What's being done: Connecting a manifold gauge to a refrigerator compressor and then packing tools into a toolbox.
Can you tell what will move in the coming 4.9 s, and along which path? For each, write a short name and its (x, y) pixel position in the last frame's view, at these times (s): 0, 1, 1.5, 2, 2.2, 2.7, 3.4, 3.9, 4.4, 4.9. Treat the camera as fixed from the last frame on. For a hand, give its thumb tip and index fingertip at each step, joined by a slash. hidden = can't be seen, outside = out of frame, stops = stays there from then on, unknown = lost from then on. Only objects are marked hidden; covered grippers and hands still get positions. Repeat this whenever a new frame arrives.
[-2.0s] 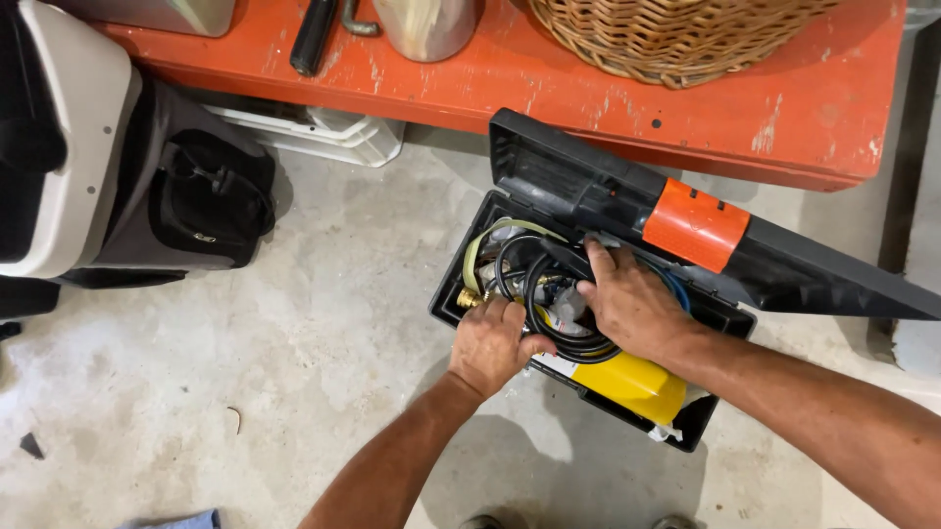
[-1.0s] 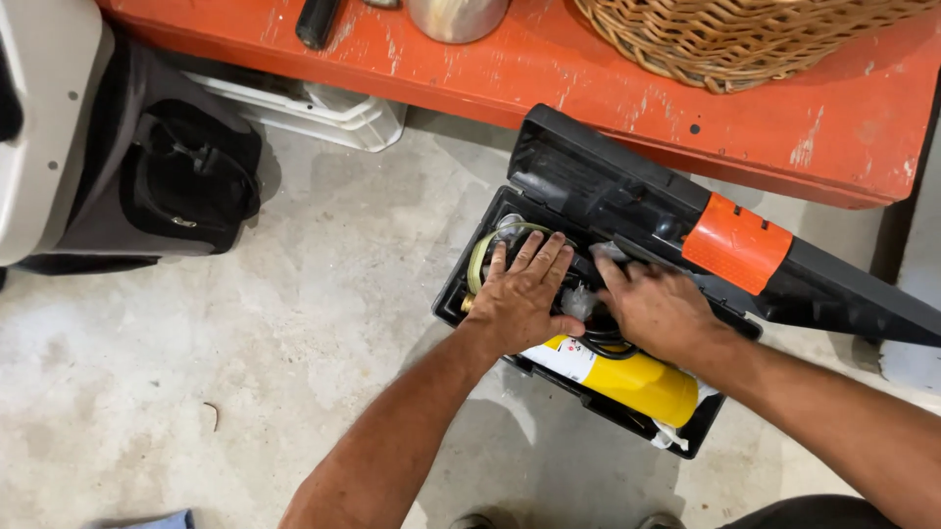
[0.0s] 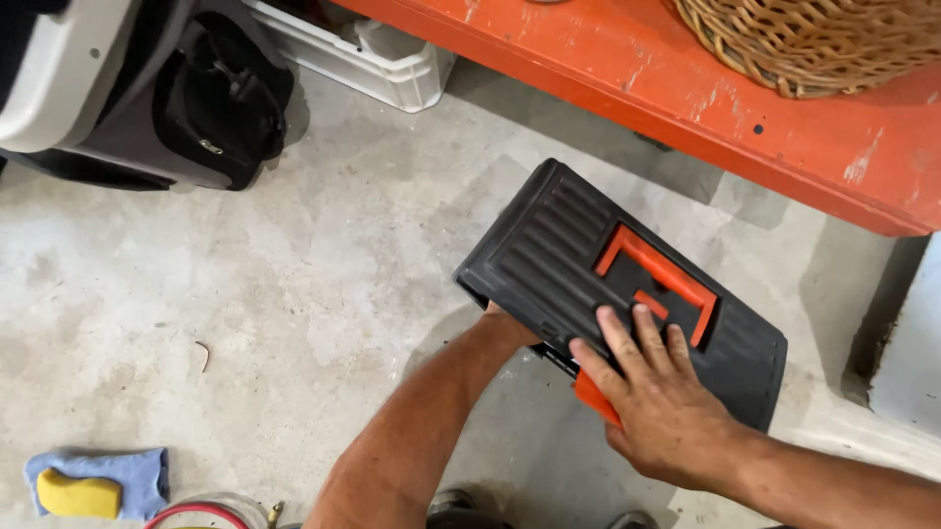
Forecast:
black toolbox with orange handle: (625, 301) (616, 299) (619, 300) (619, 302) (623, 298) (625, 307) (619, 292) (617, 299) (624, 284) (628, 269)
crumpled white plastic scrap: (661, 436) (661, 436) (661, 436) (661, 436) (661, 436) (661, 436) (661, 436) (661, 436) (661, 435) (694, 381)
left hand: (602, 308)/(593, 258) (527, 291)/(536, 300) (522, 291)/(526, 307) (530, 284)/(534, 292) (539, 275)/(538, 286) (531, 277)/(535, 286) (546, 263)/(533, 292) (568, 379)/(563, 395) (679, 424)/(637, 392) (657, 431)/(662, 425)
right hand: (603, 427)/(577, 342) (575, 417)/(552, 354) (566, 428)/(548, 354) (554, 447)/(524, 438) (543, 490)/(517, 438) (605, 303)/(669, 224) (608, 289)/(658, 225) (618, 298)/(659, 240) (716, 344)/(710, 256) (745, 325)/(736, 235)

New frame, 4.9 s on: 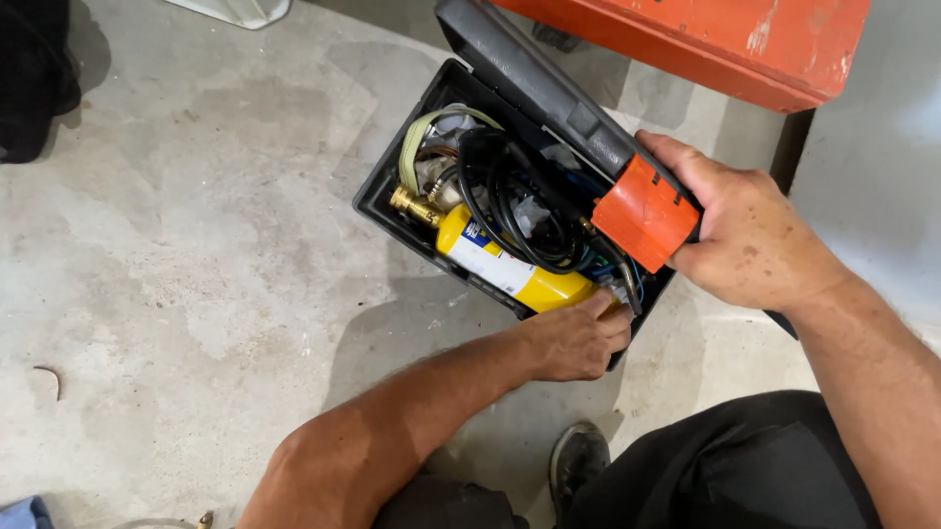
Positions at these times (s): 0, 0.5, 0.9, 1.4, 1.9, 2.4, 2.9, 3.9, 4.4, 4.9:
black toolbox with orange handle: (537, 191) (533, 188) (529, 193) (532, 209) (537, 224) (523, 221) (516, 224) (522, 216) (517, 209) (507, 193)
crumpled white plastic scrap: (617, 295) (606, 313) (596, 327) (583, 346) (583, 346) hidden hidden hidden hidden hidden
left hand: (588, 353)/(592, 346) (614, 329)/(612, 325) (605, 324)/(584, 326) (530, 257)/(505, 202) (498, 240)/(474, 170) (397, 233)/(359, 209) (445, 223)/(442, 230) (457, 229)/(443, 241) (465, 230)/(442, 248) (459, 187)/(441, 206)
right hand: (660, 233)/(642, 132) (657, 242)/(635, 138) (650, 245)/(622, 141) (619, 314)/(592, 184) (582, 325)/(568, 230) (541, 333)/(530, 253) (534, 311)/(516, 270) (526, 319)/(511, 278) (475, 257)/(486, 194) (451, 210)/(469, 145)

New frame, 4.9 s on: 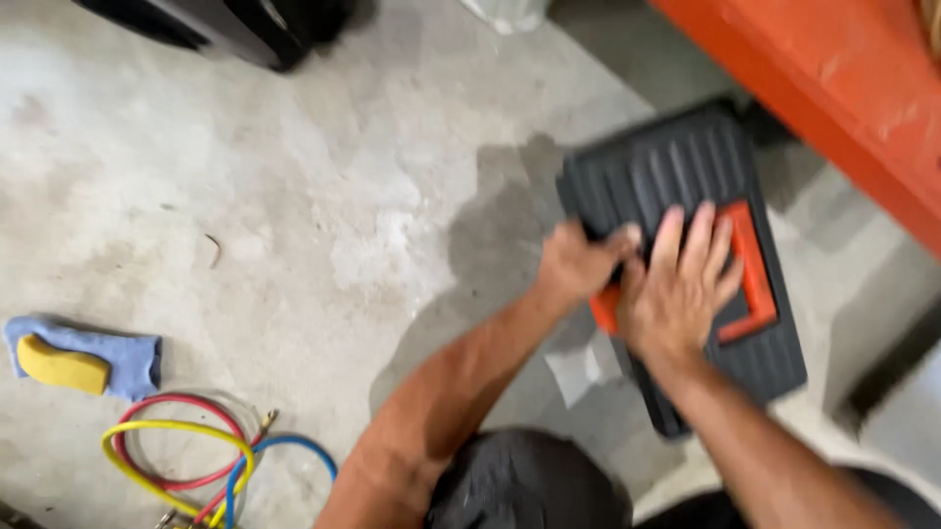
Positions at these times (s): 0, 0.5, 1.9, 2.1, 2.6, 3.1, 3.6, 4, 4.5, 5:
black toolbox with orange handle: (684, 264) (690, 240) (691, 239) (690, 238) (691, 246) (673, 248) (693, 256) (700, 256) (705, 270) (685, 280)
left hand: (636, 239)/(598, 243) (613, 234)/(604, 203) (619, 266)/(615, 276) (621, 269)/(620, 282) (627, 262)/(620, 280) (604, 260)/(599, 292) (524, 336)/(519, 365) (524, 332)/(523, 352) (603, 301)/(588, 320) (724, 285)/(754, 273)
right hand: (633, 260)/(674, 212) (645, 210)/(699, 170) (635, 215)/(696, 175) (632, 216)/(694, 177) (637, 225)/(694, 182) (639, 226)/(695, 181) (751, 230)/(785, 195) (758, 236)/(789, 205) (751, 248)/(792, 225) (694, 292)/(716, 275)

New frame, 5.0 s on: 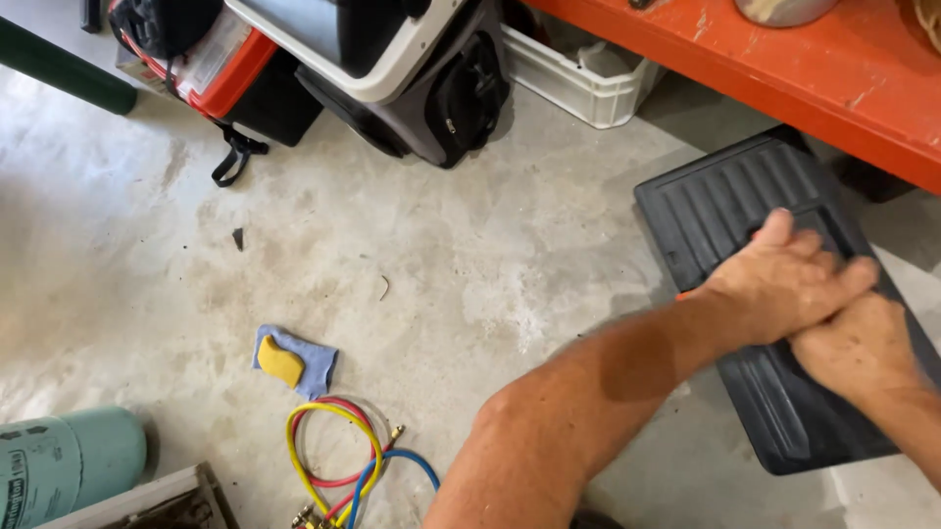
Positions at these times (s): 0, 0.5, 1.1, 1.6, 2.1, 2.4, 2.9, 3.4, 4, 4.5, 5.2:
black toolbox with orange handle: (779, 301) (656, 320) (569, 316) (593, 308) (585, 304) (568, 309) (521, 294) (420, 241) (417, 248) stops
small bent piece of copper tube: (385, 287) (385, 287) (385, 287) (385, 287) (385, 287) (385, 287) (385, 287) (385, 287) (385, 287) (372, 307) (346, 347)
left hand: (814, 296)/(844, 283) (649, 305)/(655, 288) (505, 456)/(488, 380) outside (530, 473)/(539, 468) (577, 392)/(584, 390) (534, 389)/(542, 387) (504, 382)/(516, 380) (472, 412)/(487, 403) unknown
right hand: (793, 315)/(822, 306) (640, 330)/(659, 333) (541, 352)/(564, 328) (576, 357)/(605, 333) (584, 367)/(587, 351) (553, 366)/(553, 343) (498, 340)/(496, 317) (386, 263)/(391, 256) (358, 315)/(364, 308) (407, 294)/(415, 281) (356, 351)/(361, 347)

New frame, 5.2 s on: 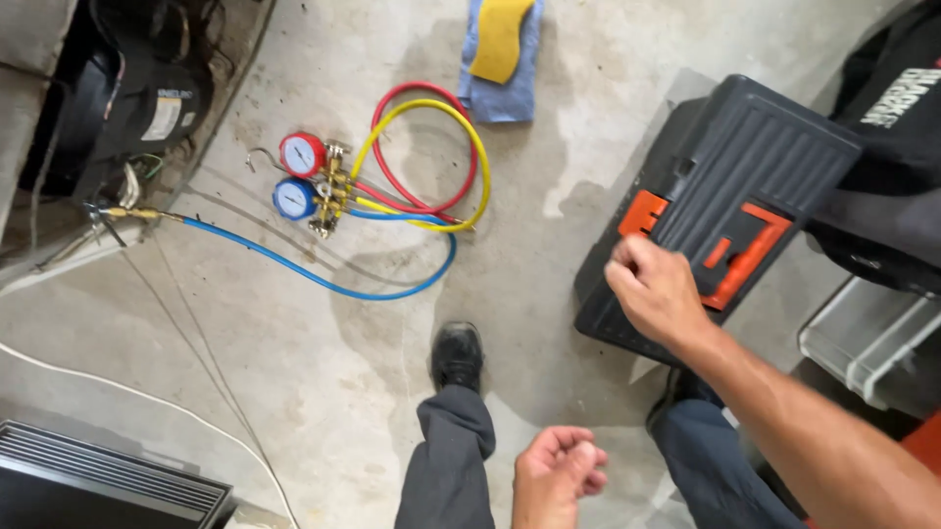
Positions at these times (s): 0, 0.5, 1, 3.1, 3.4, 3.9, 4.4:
small bent piece of copper tube: (620, 253) outside outside hidden hidden outside hidden
left hand: (587, 444)/(587, 437) outside outside unknown
right hand: (619, 270)/(627, 278) outside outside unknown

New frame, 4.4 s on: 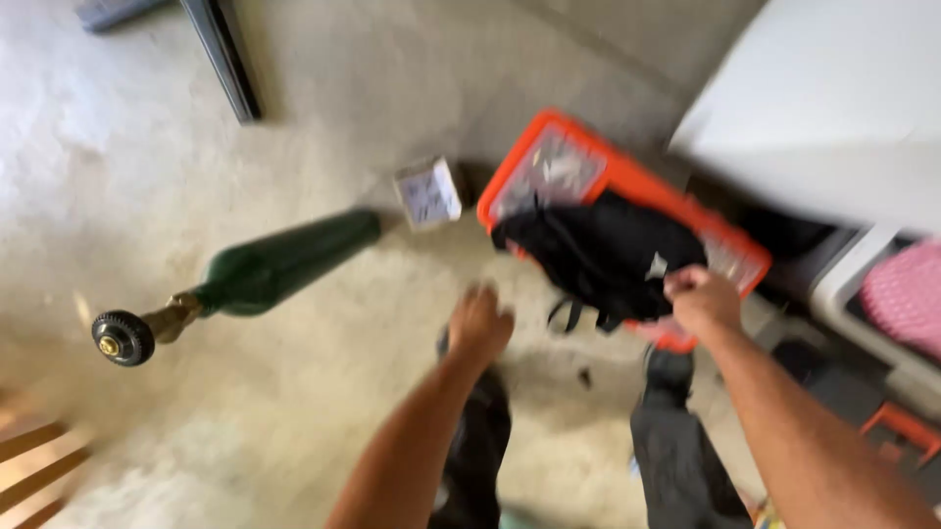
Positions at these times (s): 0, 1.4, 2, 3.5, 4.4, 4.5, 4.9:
small black bag with white logo: (610, 257) (556, 345) stops
orange organizer toolbox with clear lid: (620, 228) (619, 233) (617, 234) (612, 233) (622, 245) (624, 252) (626, 258)
left hand: (509, 322)/(499, 308) (520, 236)/(511, 253) (513, 230)/(502, 241) (508, 234)/(505, 242) (530, 230)/(527, 249) (554, 216)/(552, 242) (587, 197)/(576, 217)
right hand: (665, 294)/(665, 289) (649, 345)/(655, 353) (678, 311)/(653, 336) (670, 306)/(645, 332) (655, 368)/(661, 368) (675, 366)/(673, 364) (690, 340)/(699, 329)

